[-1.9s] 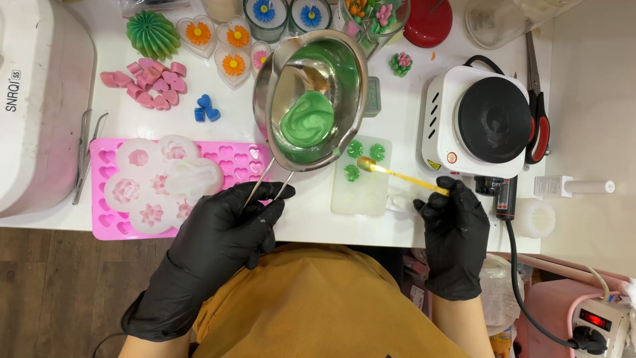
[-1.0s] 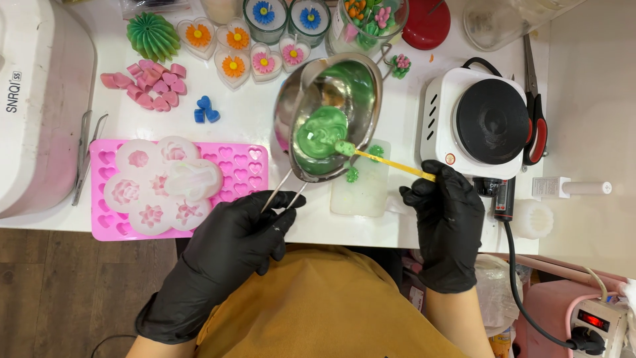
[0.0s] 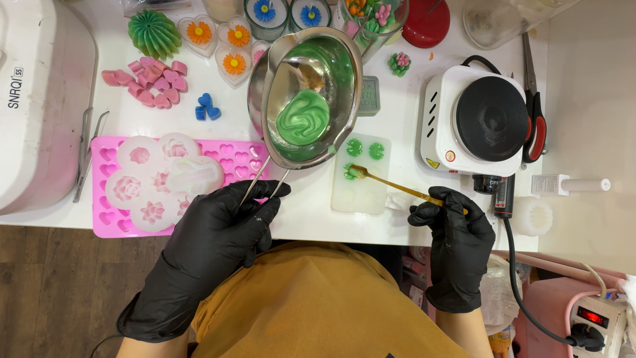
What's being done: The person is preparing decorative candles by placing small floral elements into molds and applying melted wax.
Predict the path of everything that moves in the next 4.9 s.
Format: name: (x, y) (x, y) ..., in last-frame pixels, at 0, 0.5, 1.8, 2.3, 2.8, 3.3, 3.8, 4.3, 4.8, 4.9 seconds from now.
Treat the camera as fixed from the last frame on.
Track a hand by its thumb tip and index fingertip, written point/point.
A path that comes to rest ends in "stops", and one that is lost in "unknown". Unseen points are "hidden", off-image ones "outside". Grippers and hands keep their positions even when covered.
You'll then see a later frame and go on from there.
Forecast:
stainless steel melting pot: (307, 98) (307, 100) (306, 99) (305, 100) (317, 110) (341, 122) (333, 117) (327, 114) (342, 123) (349, 123)
long gold spoon: (402, 188) (403, 183) (402, 183) (404, 192) (401, 168) (373, 156) (410, 186) (416, 201) (407, 172) (399, 164)
left hand: (273, 209)/(283, 192) (273, 209)/(282, 194) (274, 209)/(284, 194) (272, 211)/(284, 195) (284, 212)/(286, 194) (300, 225)/(311, 205) (292, 219)/(301, 201) (290, 215)/(299, 200) (302, 220)/(311, 201) (302, 226)/(314, 205)
right hand: (453, 205)/(444, 193) (459, 202)/(446, 188) (457, 200)/(442, 188) (452, 210)/(442, 198) (464, 186)/(449, 175) (433, 170)/(415, 160) (468, 208)/(453, 197) (464, 224)/(454, 210) (468, 196)/(453, 183) (458, 184)/(444, 173)

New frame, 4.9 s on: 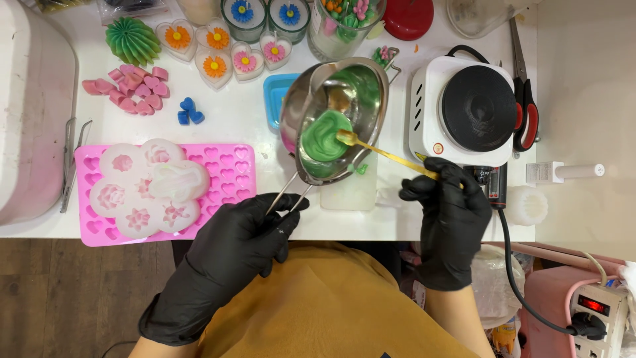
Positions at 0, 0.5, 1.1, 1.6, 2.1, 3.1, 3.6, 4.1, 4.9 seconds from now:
stainless steel melting pot: (335, 119) (338, 123) (324, 117) (324, 120) (340, 128) (322, 116) (323, 119) (341, 126) (320, 112)
long gold spoon: (391, 157) (378, 160) (410, 187) (414, 191) (385, 158) (409, 188) (415, 186) (375, 159) (410, 185)
left hand: (294, 225)/(306, 203) (299, 224)/(307, 204) (288, 220)/(297, 200) (287, 223)/(300, 202) (295, 231)/(307, 213) (288, 216)/(293, 198) (290, 218)/(297, 200) (299, 225)/(307, 207) (286, 217)/(296, 202)
right hand: (450, 174)/(435, 164) (438, 175)/(423, 165) (465, 207)/(452, 195) (471, 208)/(460, 196) (439, 173)/(428, 163) (459, 210)/(449, 197) (474, 208)/(460, 194) (429, 177)/(419, 164) (466, 205)/(452, 195)

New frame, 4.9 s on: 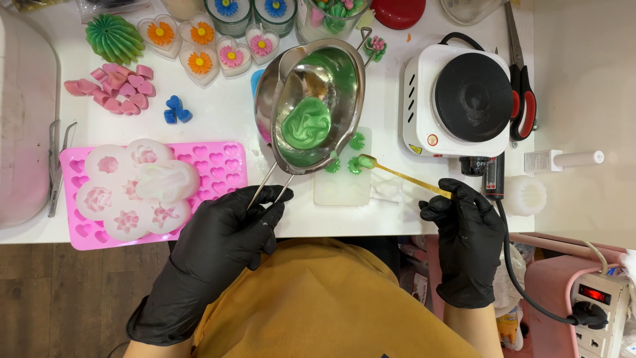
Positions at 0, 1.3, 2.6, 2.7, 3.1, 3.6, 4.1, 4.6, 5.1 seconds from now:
stainless steel melting pot: (310, 104) (326, 114) (323, 116) (328, 119) (319, 125) (302, 122) (301, 124) (312, 130) (317, 132)
long gold spoon: (405, 177) (386, 156) (385, 149) (375, 147) (364, 159) (390, 187) (388, 193) (373, 157) (356, 160)
left hand: (278, 214)/(289, 198) (289, 218)/(297, 197) (287, 222)/(296, 201) (283, 228)/(297, 208) (278, 230)/(287, 213) (267, 226)/(277, 208) (266, 230)/(277, 209) (274, 235)/(283, 217) (278, 234)/(286, 215)
right hand: (463, 196)/(449, 185) (449, 174)/(434, 162) (450, 163)/(436, 153) (438, 157)/(424, 147) (425, 168)/(409, 160) (448, 197)/(432, 188) (440, 210)/(431, 199) (437, 170)/(422, 160) (417, 169)/(400, 160)

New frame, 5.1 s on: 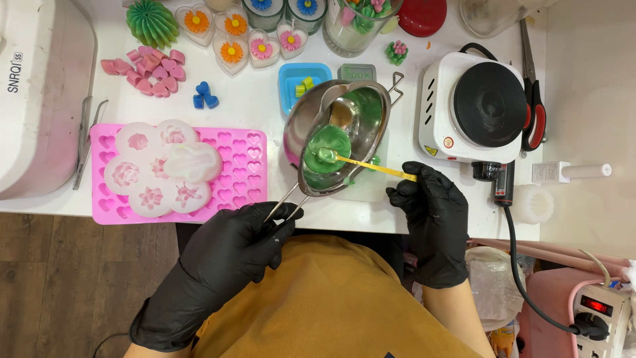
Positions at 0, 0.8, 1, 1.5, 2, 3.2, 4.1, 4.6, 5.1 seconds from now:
stainless steel melting pot: (338, 135) (319, 124) (320, 124) (335, 130) (335, 131) (324, 125) (338, 134) (326, 125) (324, 126)
long gold spoon: (369, 166) (395, 198) (395, 198) (385, 162) (374, 164) (392, 200) (375, 165) (397, 192) (394, 198)
left hand: (294, 230)/(301, 213) (280, 223)/(288, 205) (281, 222)/(289, 205) (289, 228)/(297, 210) (288, 232)/(298, 212) (279, 228)/(293, 205) (290, 232)/(300, 211) (285, 222)/(292, 204) (284, 224)/(292, 206)
right hand: (428, 178)/(411, 169) (451, 209)/(436, 200) (452, 212)/(438, 204) (447, 177)/(432, 167) (435, 178)/(419, 169) (448, 215)/(436, 207) (434, 180)/(419, 170) (453, 208)/(439, 196) (450, 213)/(436, 203)

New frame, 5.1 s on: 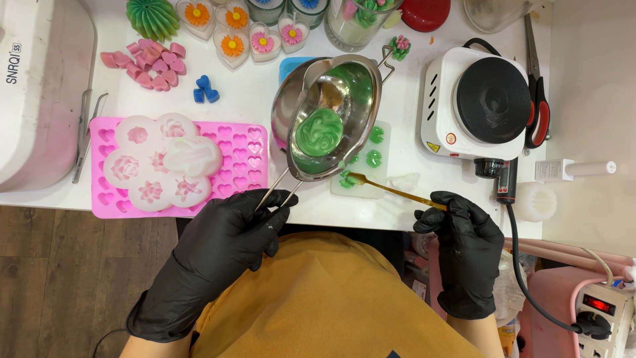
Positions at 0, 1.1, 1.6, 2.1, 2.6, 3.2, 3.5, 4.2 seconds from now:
stainless steel melting pot: (327, 117) (341, 126) (344, 128) (341, 122) (340, 124) (353, 135) (351, 136) (332, 122)
long gold spoon: (397, 192) (375, 154) (399, 179) (415, 200) (415, 201) (392, 164) (383, 166) (414, 199)
left hand: (286, 216)/(294, 198) (293, 224)/(301, 208) (297, 221)/(304, 205) (290, 221)/(304, 200) (294, 220)/(303, 204) (303, 230)/(310, 213) (301, 230)/(308, 213) (286, 221)/(295, 203)
right hand: (454, 207)/(440, 197) (429, 166)/(413, 157) (461, 196)/(444, 185) (469, 222)/(455, 211) (472, 223)/(459, 211) (448, 185)/(436, 173) (442, 184)/(427, 173) (471, 218)/(457, 206)

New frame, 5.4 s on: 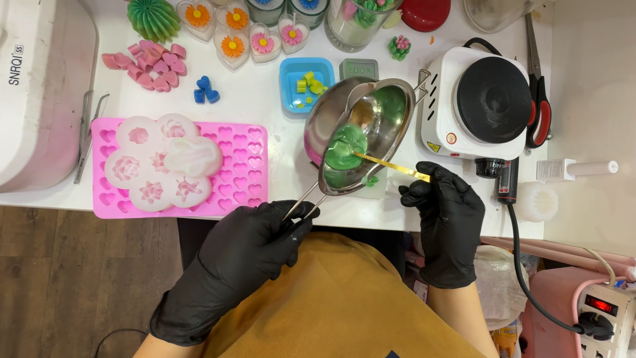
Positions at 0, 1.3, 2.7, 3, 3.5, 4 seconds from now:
stainless steel melting pot: (360, 134) (340, 122) (336, 119) (337, 118) (337, 119) (352, 129)
long gold spoon: (385, 163) (417, 202) (414, 194) (415, 201) (418, 202) (396, 167)
left hand: (306, 230)/(317, 214) (294, 219)/(302, 206) (288, 221)/(300, 200) (293, 217)/(299, 199) (293, 218)/(301, 201) (301, 226)/(310, 207)
right hand: (440, 177)/(426, 168) (474, 222)/(463, 210) (471, 215)/(457, 201) (471, 223)/(459, 210) (476, 221)/(464, 211) (455, 188)/(441, 176)

